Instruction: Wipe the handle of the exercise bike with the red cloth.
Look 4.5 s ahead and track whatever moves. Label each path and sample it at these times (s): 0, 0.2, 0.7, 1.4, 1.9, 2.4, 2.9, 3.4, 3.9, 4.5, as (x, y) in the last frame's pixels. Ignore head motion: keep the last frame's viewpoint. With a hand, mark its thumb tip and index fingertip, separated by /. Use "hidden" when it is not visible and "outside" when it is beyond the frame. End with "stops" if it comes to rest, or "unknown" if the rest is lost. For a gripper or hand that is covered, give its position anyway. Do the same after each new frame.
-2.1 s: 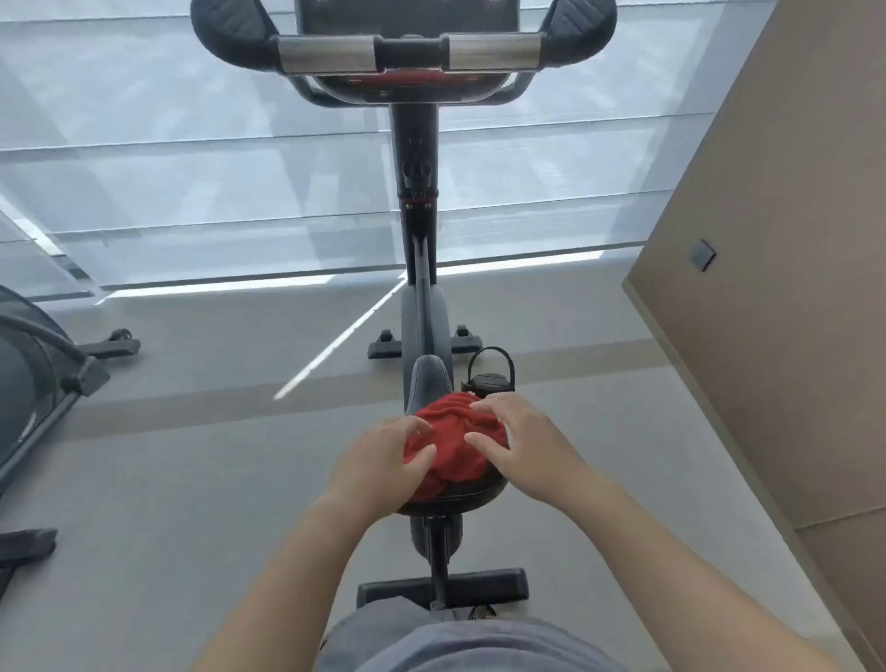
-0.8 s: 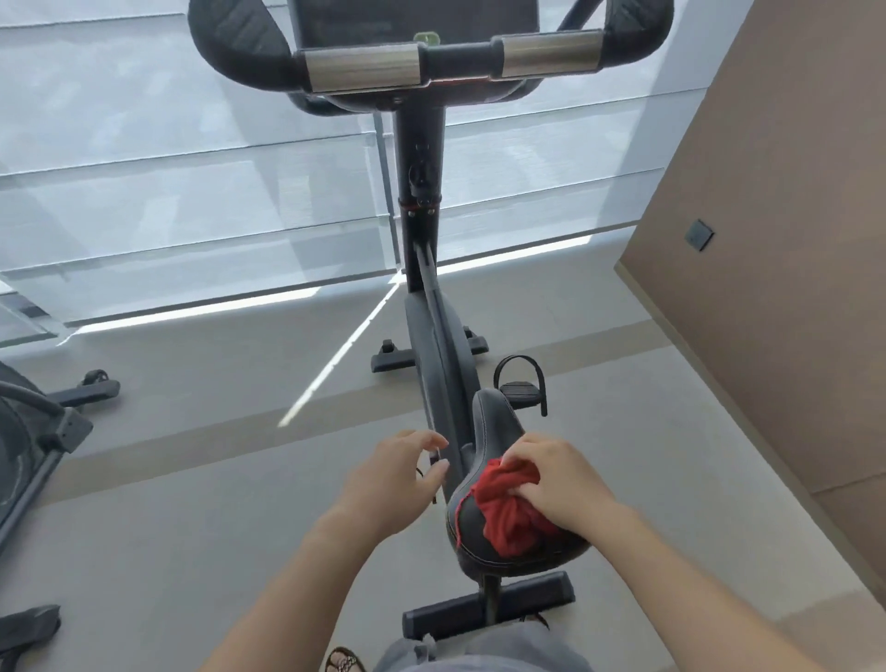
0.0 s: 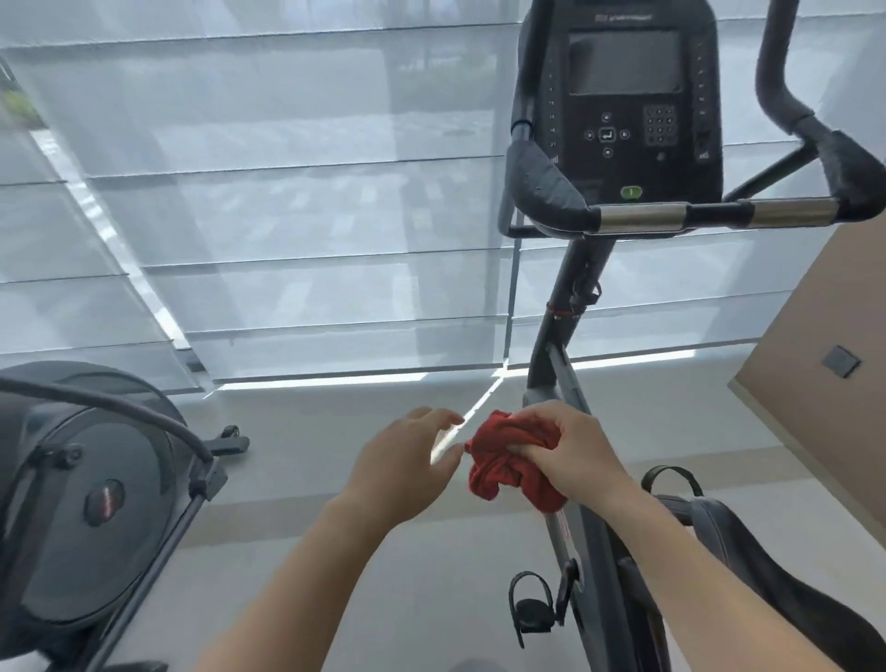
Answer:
red cloth: (512, 457) (468, 422) (533, 275) (593, 216) (597, 225) (611, 224) stops
left hand: (462, 441)/(466, 415) (426, 413)/(431, 386) (506, 275)/(520, 247) (576, 181)/(580, 176) (575, 184)/(575, 194) stops
right hand: (505, 442)/(506, 425) (464, 409)/(463, 391) (530, 263)/(531, 242) (591, 183)/(591, 173) (602, 185)/(602, 195) (621, 182)/(618, 191) (610, 210)/(611, 191) (615, 196)/(613, 194) (610, 205)/(613, 186) (614, 195)/(612, 186)

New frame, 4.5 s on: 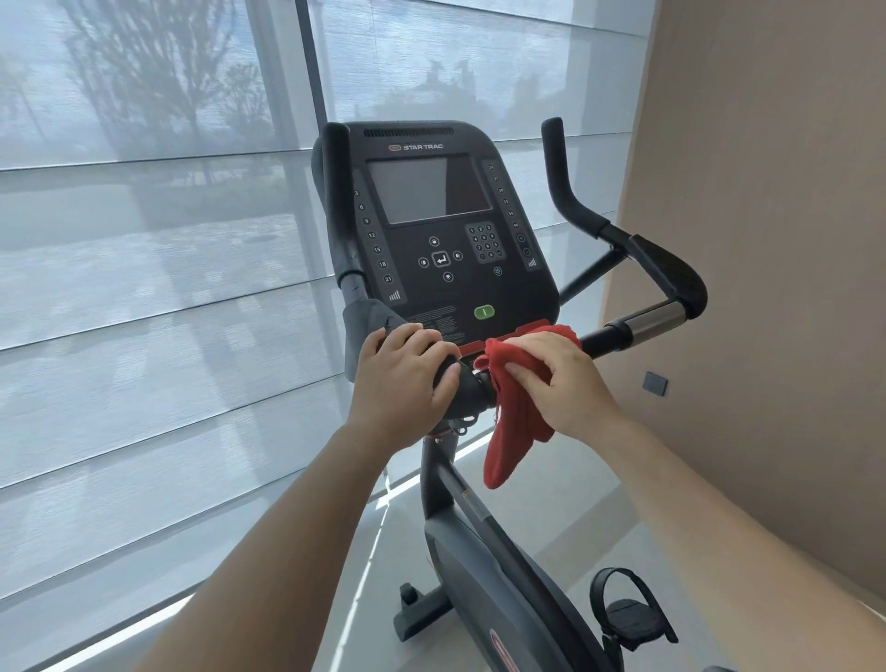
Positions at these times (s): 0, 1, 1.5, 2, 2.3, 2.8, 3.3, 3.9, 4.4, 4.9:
red cloth: (518, 399) (444, 380) (436, 403) (434, 411) (440, 405) (406, 383) (398, 392) (406, 399) (408, 406) (425, 387)
left hand: (453, 359)/(453, 360) (391, 337)/(424, 334) (394, 342)/(423, 341) (391, 340)/(424, 338) (380, 317)/(416, 322) (367, 309)/(400, 318) stops
right hand: (506, 359)/(497, 345) (424, 360)/(438, 338) (418, 368)/(439, 344) (418, 380)/(434, 359) (438, 352)/(445, 340) (396, 355)/(407, 331) (388, 356)/(413, 331) (394, 331)/(419, 317) (399, 363)/(422, 344) (414, 341)/(442, 326)

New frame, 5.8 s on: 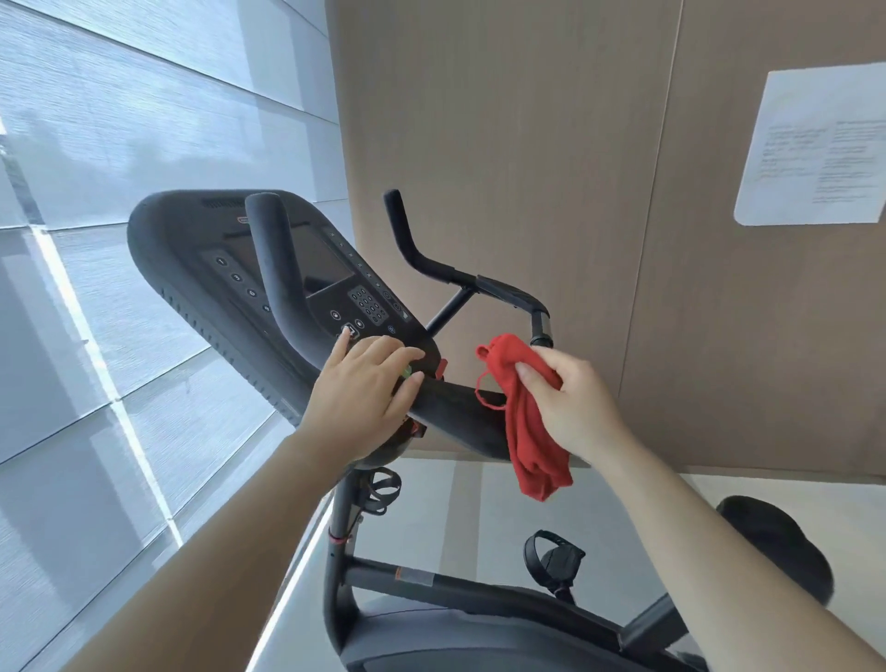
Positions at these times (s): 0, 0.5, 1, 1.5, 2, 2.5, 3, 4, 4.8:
red cloth: (526, 416) (456, 395) (441, 399) (471, 425) (454, 439) (424, 419) (443, 421) (449, 427) (454, 431)
left hand: (419, 369)/(420, 359) (376, 360)/(374, 371) (385, 382)/(379, 374) (391, 388)/(378, 373) (390, 388)/(379, 373) (383, 387)/(378, 375) (390, 387)/(379, 370) (392, 384)/(386, 362) (380, 382)/(380, 370)
right hand: (519, 362)/(503, 352) (438, 389)/(442, 379) (415, 398)/(432, 373) (460, 390)/(468, 383) (459, 450)/(442, 381) (415, 409)/(413, 353) (425, 426)/(439, 373) (441, 413)/(446, 380) (440, 408)/(441, 381)

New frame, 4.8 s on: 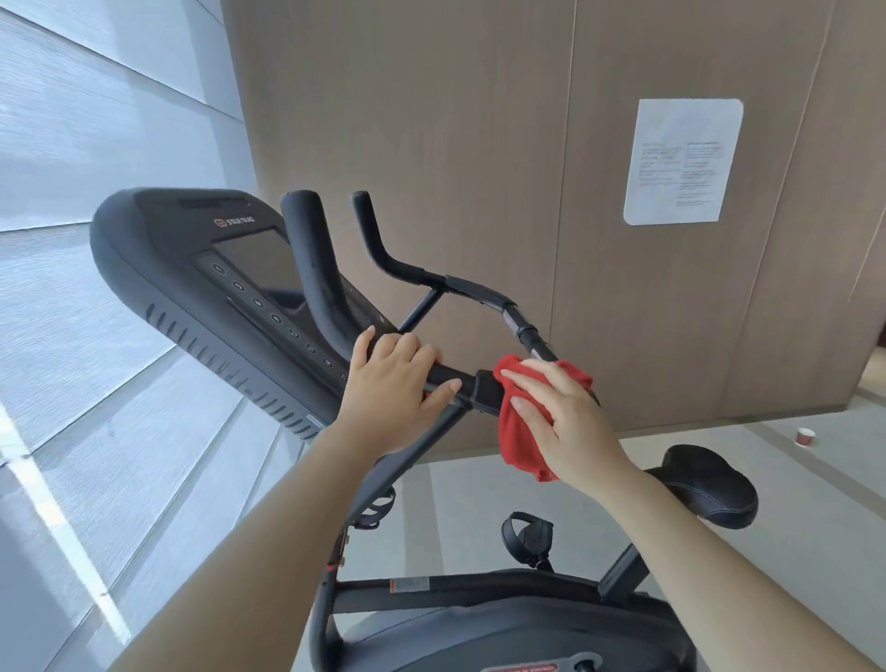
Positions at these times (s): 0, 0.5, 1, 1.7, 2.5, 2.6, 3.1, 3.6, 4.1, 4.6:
red cloth: (530, 413) (556, 403) (560, 410) (568, 410) (557, 410) (554, 406) (578, 404) (584, 401) (609, 387) (598, 409)
left hand: (456, 376)/(433, 367) (486, 365)/(466, 382) (479, 364)/(466, 374) (478, 365)/(465, 381) (479, 368)/(459, 383) (479, 371)/(461, 382) (510, 367)/(491, 380) (540, 374)/(515, 374) stops
right hand: (519, 392)/(502, 369) (537, 358)/(512, 351) (537, 372)/(507, 359) (550, 377)/(530, 362) (541, 364)/(524, 368) (540, 375)/(520, 363) (569, 381)/(546, 375) (580, 374)/(548, 366) (600, 356)/(590, 352) (598, 394)/(553, 369)

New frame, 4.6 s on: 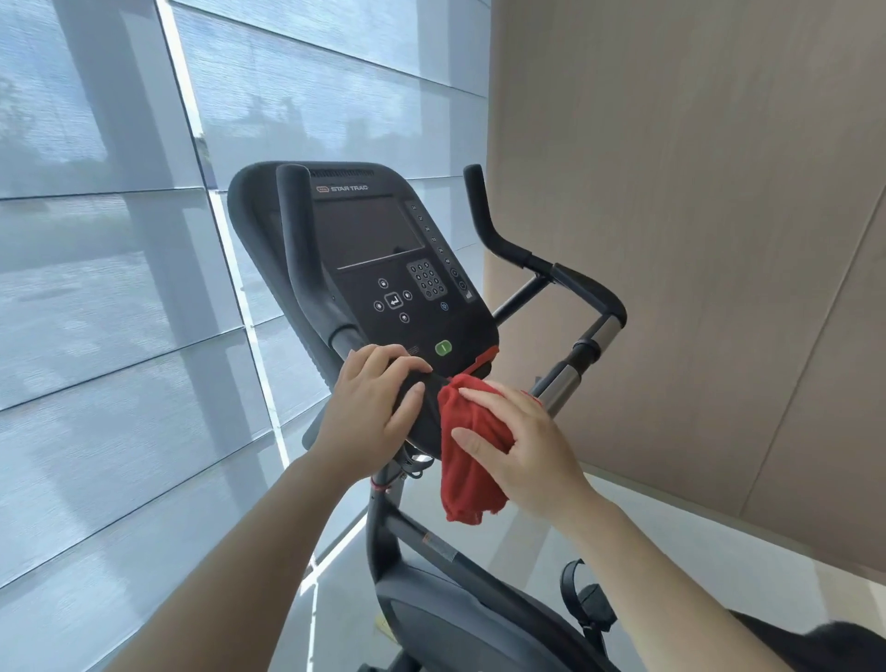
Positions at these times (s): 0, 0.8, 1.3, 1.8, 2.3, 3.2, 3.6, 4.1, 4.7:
red cloth: (472, 446) (502, 444) (480, 450) (432, 437) (431, 441) (428, 395) (439, 411) (406, 420) (403, 414)
left hand: (416, 377)/(426, 369) (417, 378)/(427, 371) (406, 379)/(427, 370) (366, 377)/(396, 358) (366, 371)/(397, 360) (365, 373)/(392, 360) (366, 376)/(392, 363) (358, 364)/(392, 360) (354, 354)/(388, 354)
right hand: (456, 425)/(457, 382) (498, 418)/(489, 389) (470, 449)/(478, 401) (416, 416)/(438, 378) (420, 423)/(424, 406) (405, 392)/(433, 361) (435, 403)/(447, 362) (391, 434)/(396, 392) (378, 428)/(415, 374)

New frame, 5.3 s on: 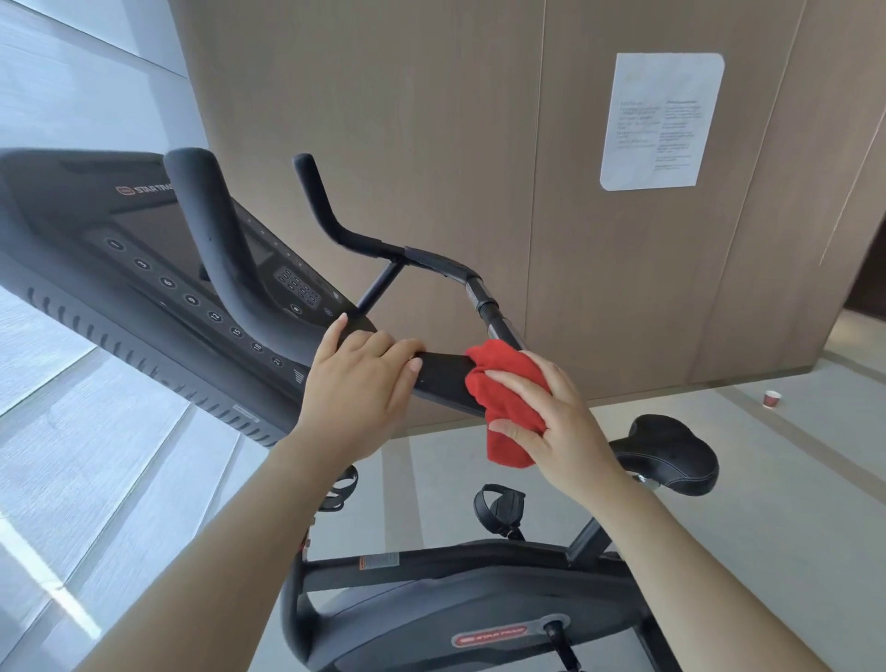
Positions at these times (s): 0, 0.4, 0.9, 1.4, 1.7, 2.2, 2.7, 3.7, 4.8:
red cloth: (508, 400) (551, 370) (543, 378) (466, 360) (420, 359) (421, 365) (367, 354) (353, 329) (286, 331)
left hand: (410, 352)/(414, 352) (474, 340)/(470, 351) (481, 353)/(473, 365) (342, 314)/(337, 315) (309, 343)/(310, 330) (317, 356)/(313, 328) (297, 337)/(296, 309) (249, 276)/(260, 253) (210, 219)/(198, 142)
right hand: (488, 417)/(484, 368) (537, 359)/(532, 333) (539, 368)/(520, 349) (455, 344)/(436, 324) (411, 354)/(395, 332) (410, 382)/(411, 326) (355, 352)/(348, 305) (336, 302)/(334, 270) (262, 311)/(289, 276)

